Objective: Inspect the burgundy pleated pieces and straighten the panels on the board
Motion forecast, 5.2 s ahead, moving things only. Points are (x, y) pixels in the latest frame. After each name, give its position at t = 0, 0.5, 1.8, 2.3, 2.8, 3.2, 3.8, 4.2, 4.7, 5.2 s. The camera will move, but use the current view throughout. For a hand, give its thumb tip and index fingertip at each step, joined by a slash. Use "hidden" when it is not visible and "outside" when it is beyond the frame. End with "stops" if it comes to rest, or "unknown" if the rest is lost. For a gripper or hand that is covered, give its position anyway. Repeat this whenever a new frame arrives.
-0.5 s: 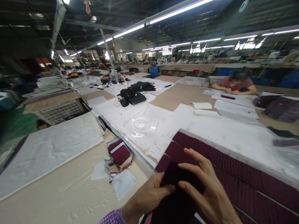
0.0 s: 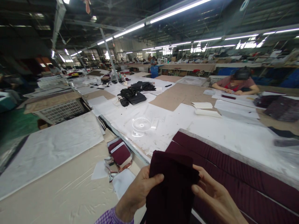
stack of burgundy fabric pieces: (171, 187) (177, 184) (177, 184) (176, 183) (176, 178) (175, 177) (173, 179) stops
left hand: (166, 176)/(171, 167) (166, 165)/(171, 157) (171, 181)/(174, 164) (172, 180)/(175, 166) (157, 155)/(168, 152) (154, 154)/(169, 152) (170, 182)/(172, 164) (171, 184)/(172, 162) (156, 158)/(168, 155) (156, 158)/(168, 155)
right hand: (191, 183)/(186, 177) (188, 184)/(182, 175) (188, 183)/(182, 178) (192, 179)/(187, 165) (185, 177)/(180, 169) (184, 179)/(179, 172) (190, 175)/(193, 163) (186, 177)/(183, 168) (183, 176)/(182, 167) (183, 177)/(182, 168)

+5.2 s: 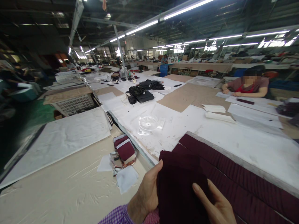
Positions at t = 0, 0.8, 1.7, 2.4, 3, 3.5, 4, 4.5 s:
stack of burgundy fabric pieces: (182, 187) (182, 186) (181, 187) (182, 190) (186, 195) (181, 187) (180, 188) (189, 192)
left hand: (164, 161)/(177, 159) (175, 179)/(178, 161) (162, 159)/(176, 160) (162, 163)/(178, 162) (184, 195)/(188, 177) (178, 180)/(179, 166) (177, 183)/(178, 167) (188, 183)/(184, 168)
right hand: (192, 185)/(190, 174) (192, 181)/(190, 174) (193, 181)/(188, 174) (193, 180)/(189, 176) (201, 181)/(201, 168) (193, 187)/(187, 181) (191, 186)/(185, 179) (203, 186)/(197, 183)

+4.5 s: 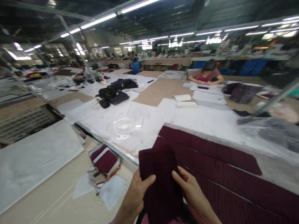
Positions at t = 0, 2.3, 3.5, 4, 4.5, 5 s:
long burgundy pleated panel: (206, 147) (201, 148) stops
left hand: (157, 175)/(155, 160) (197, 160)/(193, 150) stops
right hand: (171, 171)/(168, 169) (249, 153)/(250, 152) (249, 153)/(244, 149) (249, 153)/(248, 153) (249, 154)/(251, 154) (264, 159)/(264, 157)

